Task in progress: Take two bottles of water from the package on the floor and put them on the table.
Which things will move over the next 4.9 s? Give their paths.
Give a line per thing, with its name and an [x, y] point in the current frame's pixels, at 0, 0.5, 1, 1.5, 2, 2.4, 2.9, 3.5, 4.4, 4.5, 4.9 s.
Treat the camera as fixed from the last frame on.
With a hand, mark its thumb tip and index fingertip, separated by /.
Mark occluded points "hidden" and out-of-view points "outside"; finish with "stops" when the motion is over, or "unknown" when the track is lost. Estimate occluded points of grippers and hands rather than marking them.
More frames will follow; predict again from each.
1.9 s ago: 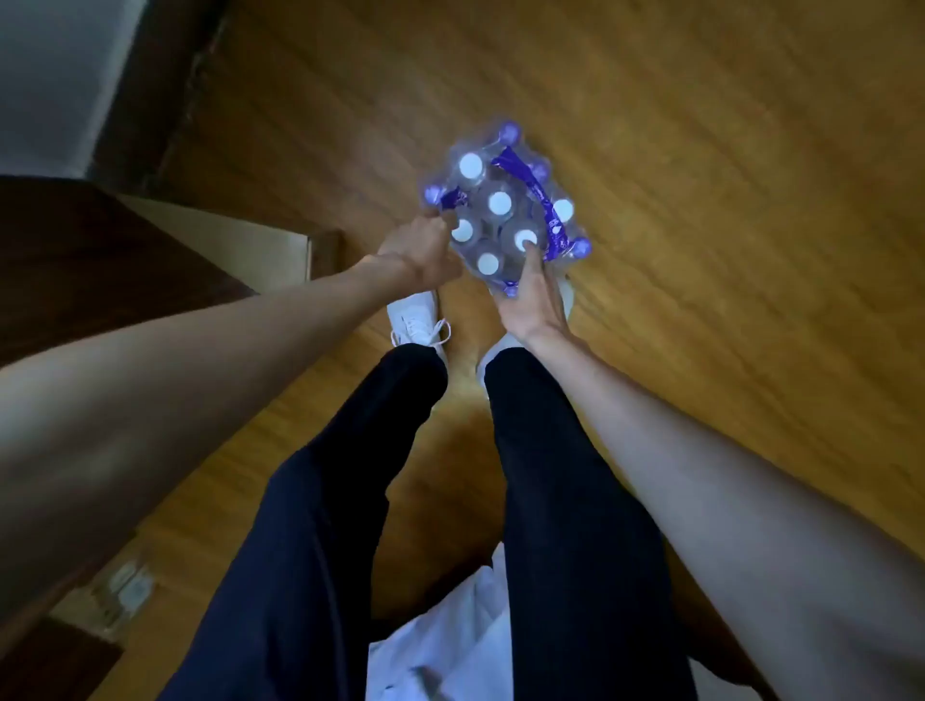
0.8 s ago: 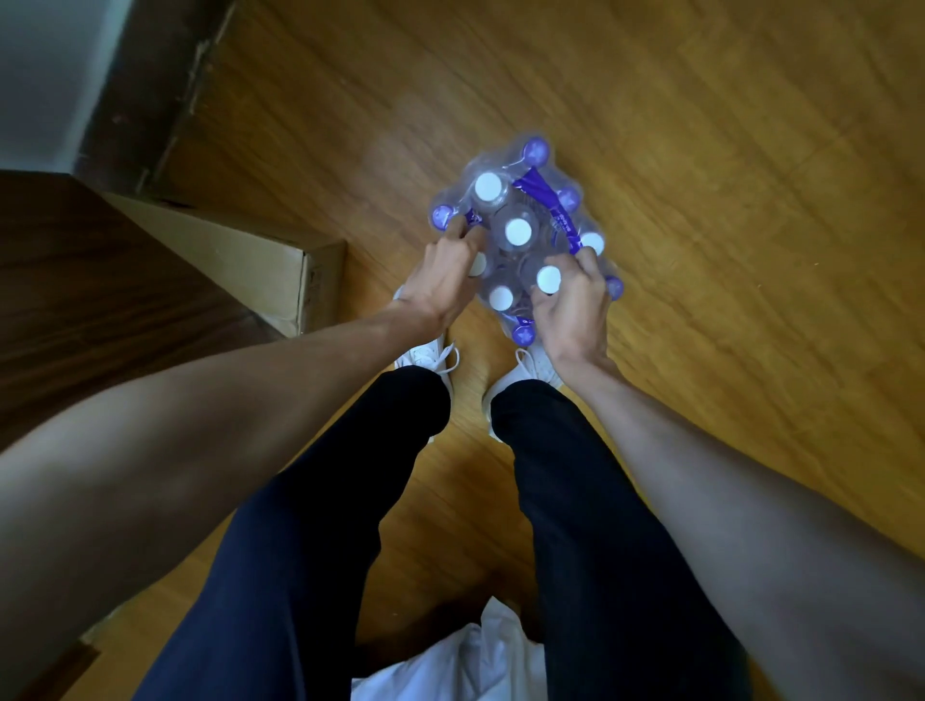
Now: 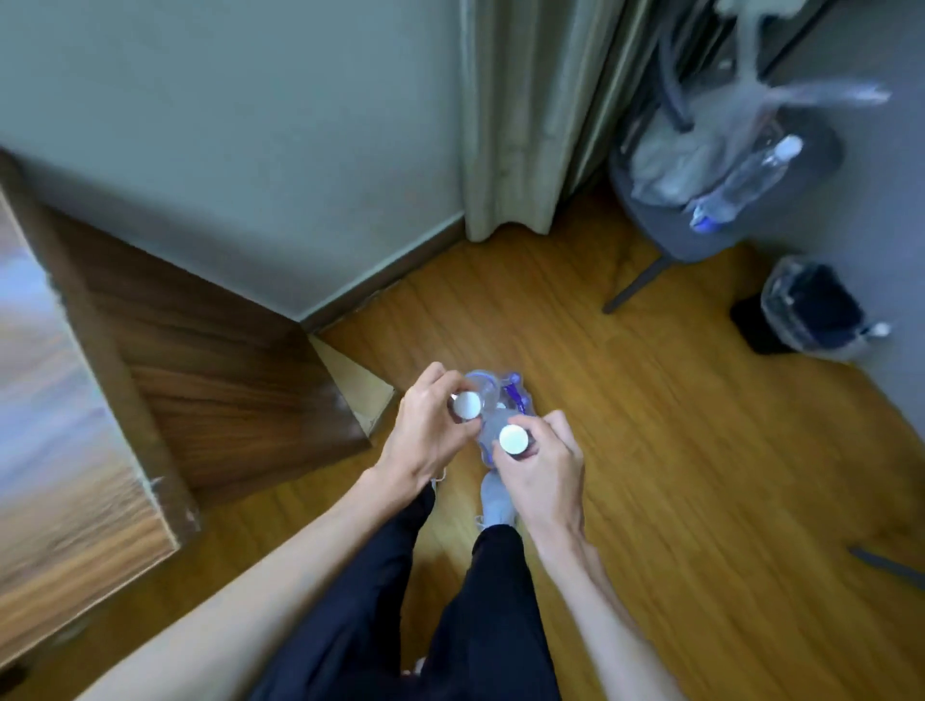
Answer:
clear water bottle with white cap and purple label: [474, 399] [294, 569] outside outside outside outside outside outside outside outside outside
clear water bottle with white cap and purple label: [509, 435] [405, 515] outside outside outside outside outside outside outside outside outside
left hand: [473, 421]/[472, 402] [299, 616]/[277, 586] outside outside unknown
right hand: [500, 447]/[504, 428] [351, 579]/[355, 551] outside outside outside outside outside outside outside outside outside

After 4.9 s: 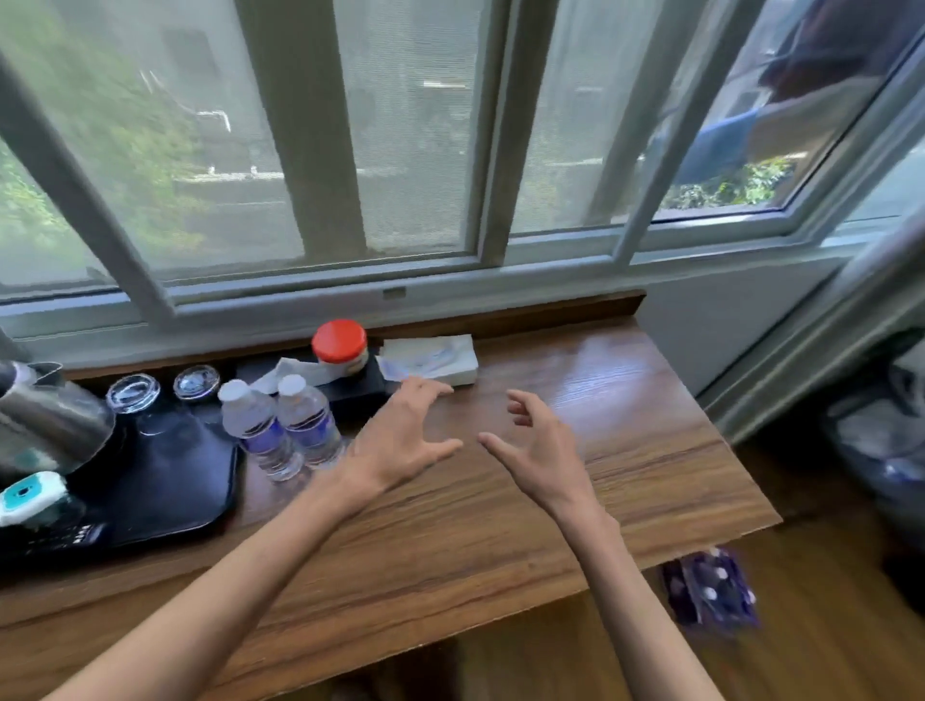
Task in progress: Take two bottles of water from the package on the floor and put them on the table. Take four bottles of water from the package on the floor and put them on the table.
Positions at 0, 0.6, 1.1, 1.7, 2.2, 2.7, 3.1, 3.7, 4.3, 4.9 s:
clear water bottle with white cap and purple label: hidden hidden hidden [721, 590] [721, 590] [705, 589] [709, 585] [756, 567] [894, 510] outside
clear water bottle with white cap and purple label: hidden hidden hidden [724, 574] [724, 574] [724, 574] [723, 572] [770, 559] outside outside
left hand: [463, 444]/[452, 390] [744, 530]/[735, 474] [852, 517]/[838, 481] [854, 529]/[824, 507] [760, 564]/[749, 563] [713, 607]/[705, 588] [716, 596]/[713, 581] [759, 576]/[754, 568] [890, 517]/[888, 516] outside/[879, 537]
right hand: [480, 434]/[508, 388] [789, 565]/[816, 538] [873, 558]/[890, 549] [881, 566]/[885, 562] [776, 602]/[776, 598] [717, 586]/[724, 574] [722, 580]/[722, 569] [764, 566]/[773, 568] [907, 525]/outside outside

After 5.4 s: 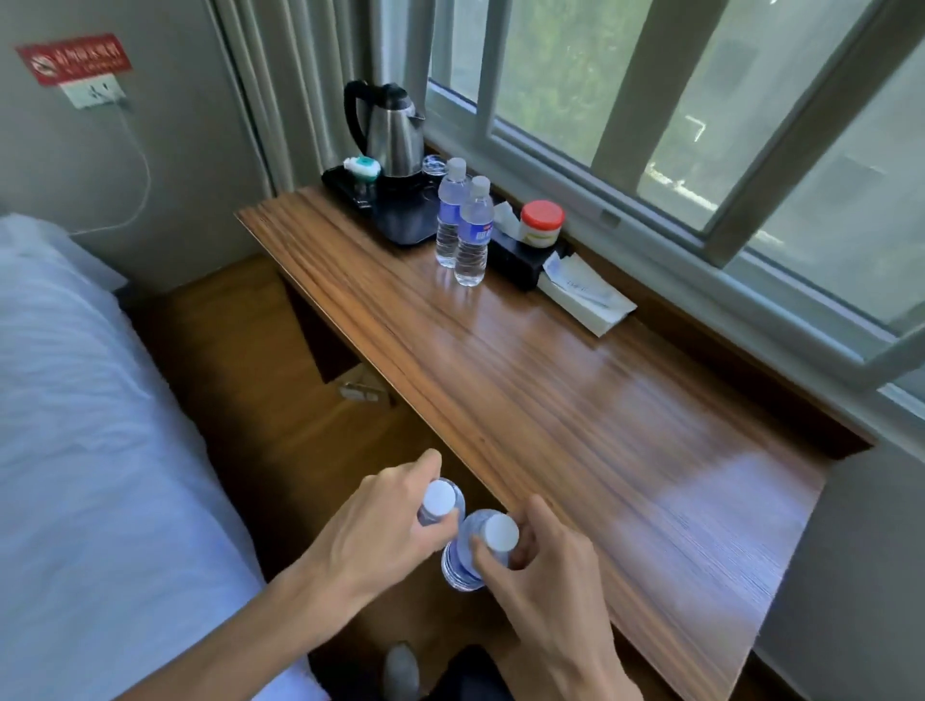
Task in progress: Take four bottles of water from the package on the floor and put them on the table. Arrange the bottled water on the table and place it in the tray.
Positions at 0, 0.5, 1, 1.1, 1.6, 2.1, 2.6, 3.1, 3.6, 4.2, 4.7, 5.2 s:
clear water bottle with white cap and purple label: [441, 507] [345, 311] [368, 189] [372, 179] [402, 173] [416, 178] [420, 194] [425, 218] [426, 218] [397, 209] [371, 142] [406, 135]
clear water bottle with white cap and purple label: [477, 549] [377, 312] [388, 193] [390, 183] [414, 181] [431, 188] [436, 197] [447, 234] [447, 233] [423, 224] [395, 153] [421, 140]
left hand: [460, 507]/[435, 492] [365, 305]/[336, 294] [383, 190]/[363, 178] [388, 182]/[368, 168] [420, 177]/[406, 164] [433, 180]/[423, 167] [419, 208]/[430, 176] [422, 237]/[431, 212] [426, 238]/[434, 216] [395, 232]/[405, 207] [370, 161]/[379, 140] [404, 153]/[411, 135]
right hand: [458, 551]/[498, 539] [379, 310]/[412, 315] [392, 200]/[412, 205] [394, 192]/[414, 199] [423, 186]/[436, 195] [443, 190]/[456, 198] [435, 209]/[464, 200] [427, 245]/[466, 245] [429, 246]/[468, 238] [405, 246]/[441, 229] [378, 171]/[412, 166] [407, 152]/[430, 154]

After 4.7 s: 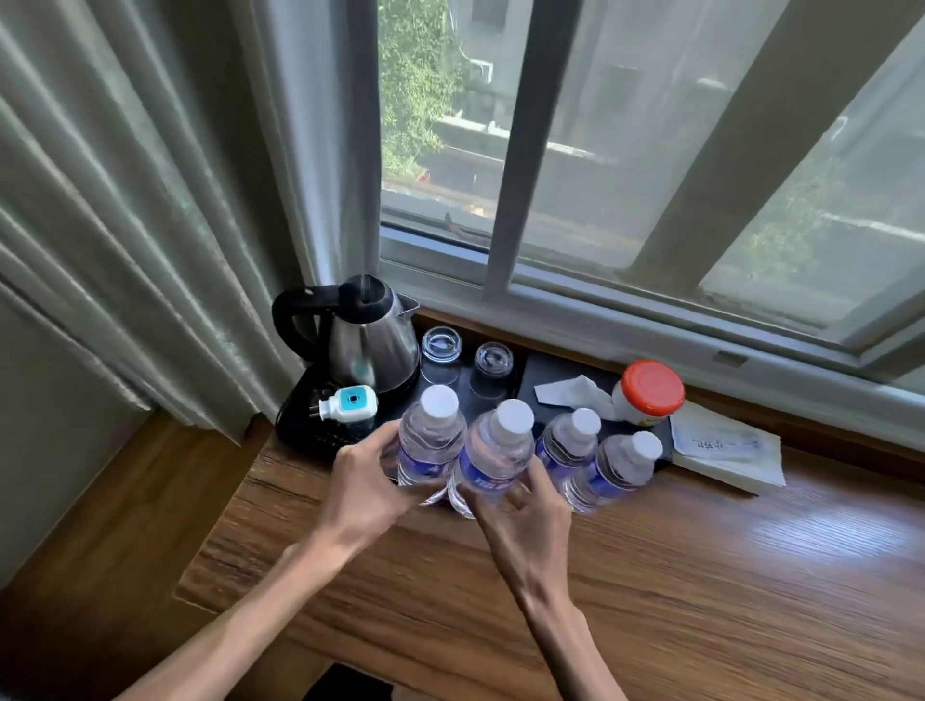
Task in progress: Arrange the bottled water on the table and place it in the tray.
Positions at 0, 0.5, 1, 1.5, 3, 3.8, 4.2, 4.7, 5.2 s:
clear water bottle with white cap and purple label: [561, 451] [561, 451] [561, 451] [561, 451] [557, 452] [432, 422] [418, 398] stops
clear water bottle with white cap and purple label: [610, 473] [610, 473] [610, 473] [610, 473] [609, 475] [489, 425] [468, 406] stops
clear water bottle with white cap and purple label: [429, 444] [429, 362] [436, 362] [437, 361] [438, 351] stops
clear water bottle with white cap and purple label: [490, 457] [473, 375] [477, 374] [478, 376] [483, 364] stops
left hand: [452, 484]/[428, 422] [443, 395]/[429, 352] [454, 389]/[434, 356] [454, 398]/[425, 353] [584, 480]/[566, 432] [461, 443]/[442, 396] [435, 420]/[423, 380] [430, 416]/[412, 376] [439, 418]/[420, 375]
right hand: [464, 486]/[502, 441] [447, 392]/[479, 376] [451, 384]/[487, 377] [450, 394]/[507, 371] [584, 483]/[622, 453] [458, 438]/[497, 399] [433, 410]/[476, 392] [428, 417]/[471, 396] [438, 424]/[478, 392]

